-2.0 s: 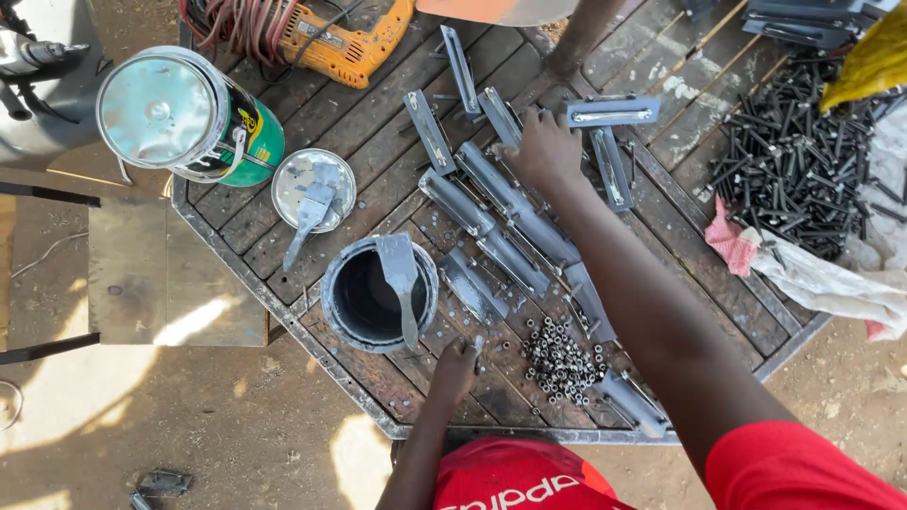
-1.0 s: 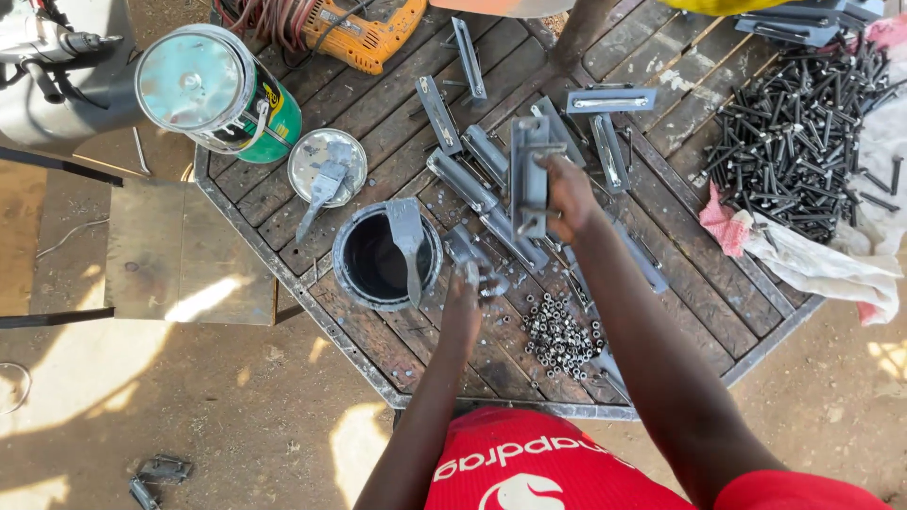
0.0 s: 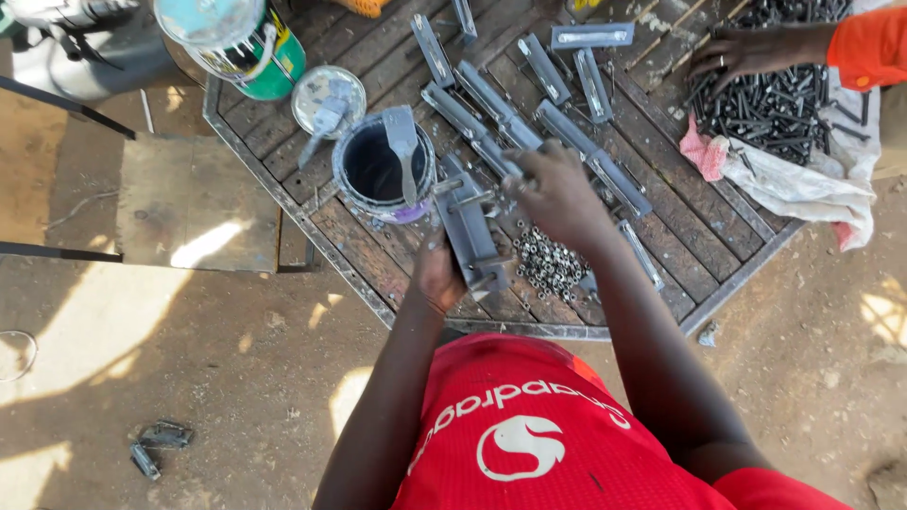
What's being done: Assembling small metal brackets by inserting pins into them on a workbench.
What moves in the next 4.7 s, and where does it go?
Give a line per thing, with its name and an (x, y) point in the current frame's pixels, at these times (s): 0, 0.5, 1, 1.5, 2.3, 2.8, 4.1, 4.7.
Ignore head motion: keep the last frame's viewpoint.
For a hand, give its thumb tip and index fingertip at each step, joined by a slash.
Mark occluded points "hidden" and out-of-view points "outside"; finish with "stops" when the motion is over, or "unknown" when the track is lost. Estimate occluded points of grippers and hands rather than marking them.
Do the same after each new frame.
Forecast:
gray metal bracket with bolts: (471, 234) (432, 284) (432, 280) (439, 274) (439, 270) stops
left hand: (449, 207)/(487, 203) (418, 262)/(433, 261) (416, 261)/(431, 261) (424, 259)/(437, 260) (408, 261)/(421, 263) (408, 264)/(420, 264) (413, 268)/(425, 267) (415, 262)/(430, 260)
right hand: (508, 182)/(504, 158) (553, 269)/(563, 242) (556, 256)/(556, 252) (540, 239)/(532, 229) (482, 274)/(478, 265) (484, 274)/(488, 269) (493, 262)/(483, 275) (497, 271)/(489, 279)

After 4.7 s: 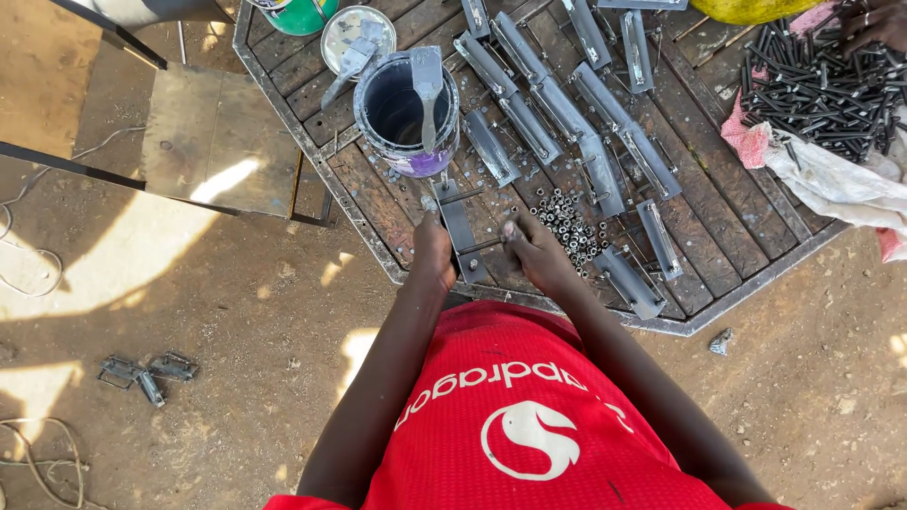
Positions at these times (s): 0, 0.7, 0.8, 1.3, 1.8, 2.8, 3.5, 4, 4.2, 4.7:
gray metal bracket with bolts: (459, 232) (462, 239) (462, 240) (466, 244) (471, 244) (466, 249) (475, 258) (473, 257) stops
small steel hex nut: (503, 238) (503, 251) (504, 254) (505, 265) (509, 269) (505, 273) (513, 286) (512, 285) stops
small steel hex nut: hidden hidden hidden (504, 213) (508, 214) (505, 219) (514, 230) (508, 234) (508, 235) (506, 227)
left hand: (429, 218)/(444, 218) (443, 220)/(459, 223) (444, 221)/(461, 222) (445, 219)/(464, 226) (456, 222)/(468, 226) (462, 227)/(469, 221) (472, 233)/(482, 244) (463, 232)/(473, 243) stops
right hand: (511, 229)/(502, 236) (525, 221)/(515, 218) (526, 217)/(511, 219) (507, 213)/(505, 204) (511, 218)/(507, 208) (508, 220)/(499, 207) (516, 215)/(508, 237) (507, 233)/(506, 231) (512, 231)/(507, 224) (526, 208)/(511, 233)

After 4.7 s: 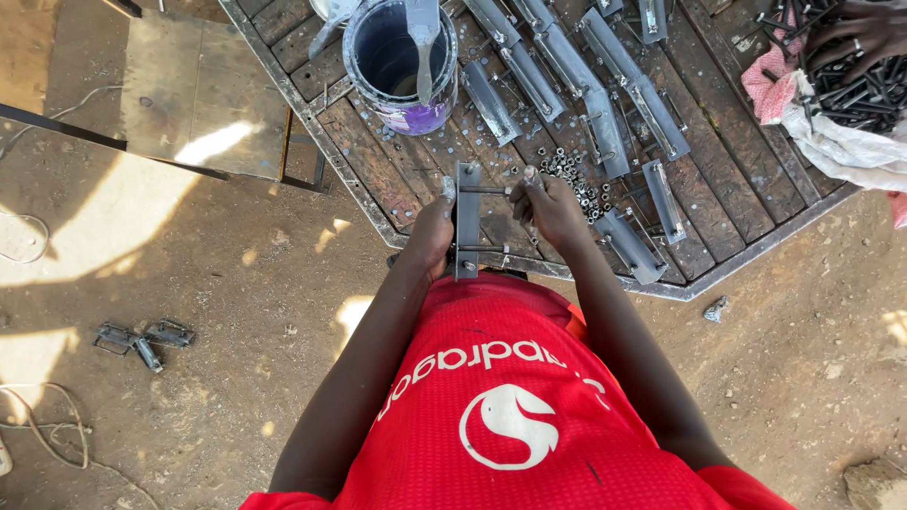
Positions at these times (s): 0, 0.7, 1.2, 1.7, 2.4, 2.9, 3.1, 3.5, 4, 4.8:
gray metal bracket with bolts: (466, 220) (463, 201) (463, 206) (463, 209) (468, 214) (466, 213) (468, 212) (470, 206) (464, 212) (436, 229)
small steel hex nut: (506, 249) (503, 227) (503, 229) (504, 234) hidden hidden hidden hidden hidden hidden
small steel hex nut: (507, 191) (501, 169) (500, 172) (501, 177) hidden hidden hidden hidden hidden (453, 187)
small steel hex nut: hidden hidden hidden hidden (511, 163) (487, 163) (484, 163) (493, 165) (489, 171) (420, 168)
left hand: (458, 193)/(472, 203) (452, 178)/(463, 187) (443, 182)/(455, 189) (445, 194)/(457, 200) (460, 188)/(466, 195) (466, 192)/(470, 204) (462, 189)/(470, 198) (461, 185)/(465, 192) (456, 195)/(462, 202) (414, 207)/(428, 214)
right hand: (528, 171)/(512, 197) (571, 196)/(576, 185) (603, 190)/(597, 187) (577, 208)/(597, 205) (509, 167)/(518, 160) (489, 166)/(494, 157) (492, 162)/(506, 165) (500, 178)/(499, 158) (499, 166)/(504, 168) (517, 196)/(507, 190)

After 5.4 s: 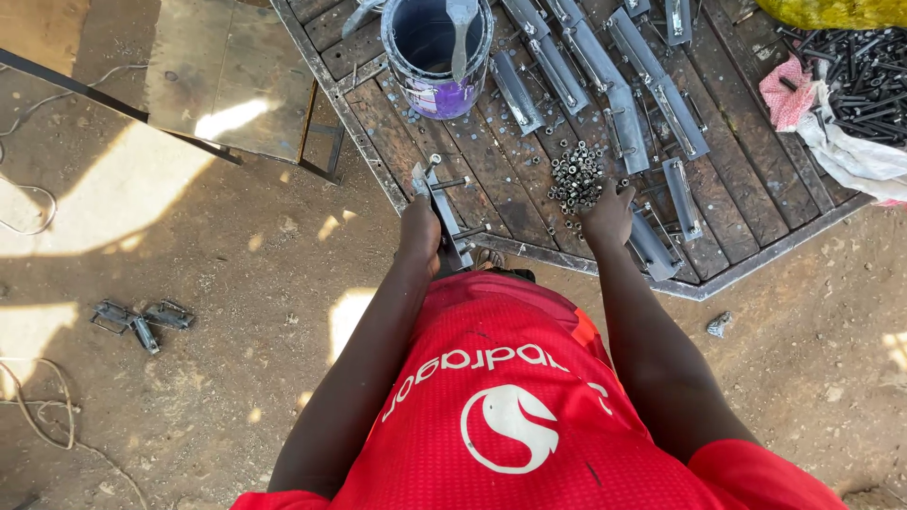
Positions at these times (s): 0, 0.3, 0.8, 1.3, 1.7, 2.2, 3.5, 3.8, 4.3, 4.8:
gray metal bracket with bolts: (446, 217) (449, 220) (444, 216) (450, 204) (453, 204) (461, 199) (465, 187) (467, 184) (474, 177) (489, 169)
small steel hex nut: (468, 180) (470, 182) (465, 178) (466, 162) (470, 162) (480, 157) hidden hidden hidden hidden
small steel hex nut: (435, 159) (439, 159) (434, 156) (430, 143) (435, 142) (448, 133) hidden hidden hidden hidden
small steel hex nut: hidden hidden hidden (506, 204) (484, 225) (492, 226) hidden hidden hidden hidden
left hand: (424, 199)/(436, 203) (429, 204)/(440, 207) (421, 199)/(431, 202) (425, 188)/(441, 192) (429, 183)/(441, 190) (434, 173)/(439, 183) (438, 161)/(442, 168) (441, 162)/(445, 168) (448, 151)/(447, 160) (468, 141)/(458, 153)
right hand: (578, 210)/(598, 191) (589, 198)/(596, 188) (610, 171)/(613, 171) (508, 211)/(513, 204) (488, 237)/(492, 230) (497, 236)/(500, 222) (499, 213)/(502, 205) (503, 221)/(504, 194) (504, 210)/(512, 202) (519, 210)/(521, 189)

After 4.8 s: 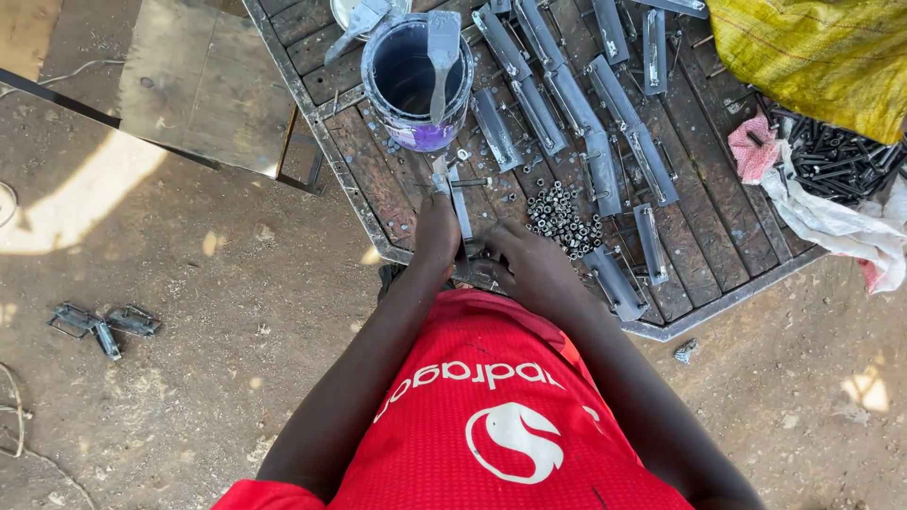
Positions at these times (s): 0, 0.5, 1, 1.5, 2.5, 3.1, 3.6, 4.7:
gray metal bracket with bolts: (459, 213) (485, 208) (499, 201) (500, 197) (479, 173) (479, 182) (516, 177) (707, 216)
left hand: (438, 187)/(430, 193) (474, 178)/(465, 175) (490, 184)/(489, 162) (497, 167)/(483, 167) (505, 146)/(483, 182) (478, 157)/(467, 190) (507, 164)/(505, 194) (503, 188)/(509, 195)
right hand: (482, 265)/(485, 243) (526, 186)/(526, 181) (552, 150)/(551, 168) (532, 148)/(541, 135) (495, 203)/(500, 174) (504, 199)/(502, 174) (541, 192)/(544, 167) (668, 223)/(681, 220)

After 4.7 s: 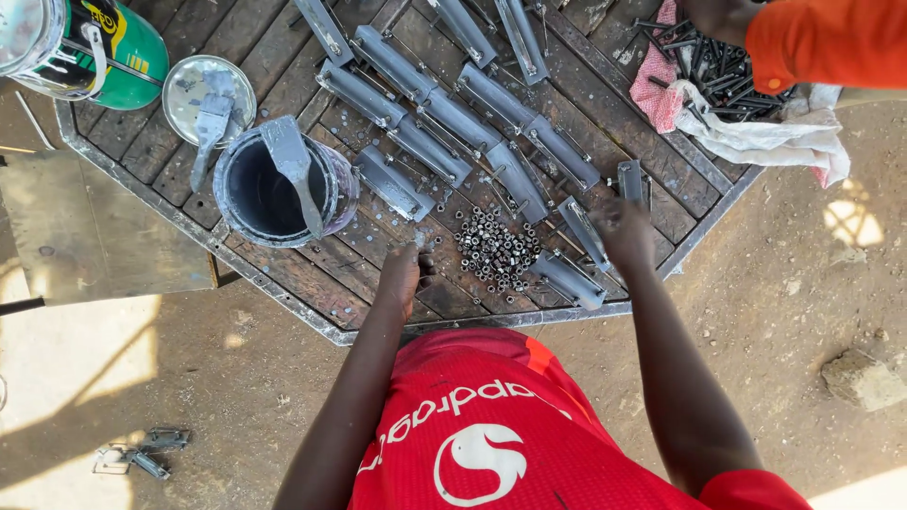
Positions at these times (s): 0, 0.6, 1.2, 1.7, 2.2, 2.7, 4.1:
gray metal bracket with bolts: (584, 232) (587, 221) (545, 209) (424, 256) (387, 255) (393, 245) (389, 256)
left hand: (420, 251)/(430, 250) (414, 250)/(424, 253) (421, 246)/(435, 248) (386, 244)/(419, 230) (351, 247)/(379, 231) (344, 238)/(371, 226) (362, 250)/(375, 239)
right hand: (592, 222)/(604, 211) (577, 244)/(594, 225) (549, 213)/(546, 205) (434, 243)/(425, 257) (480, 237)/(489, 231) (480, 259)/(474, 245) (447, 248)/(431, 244)

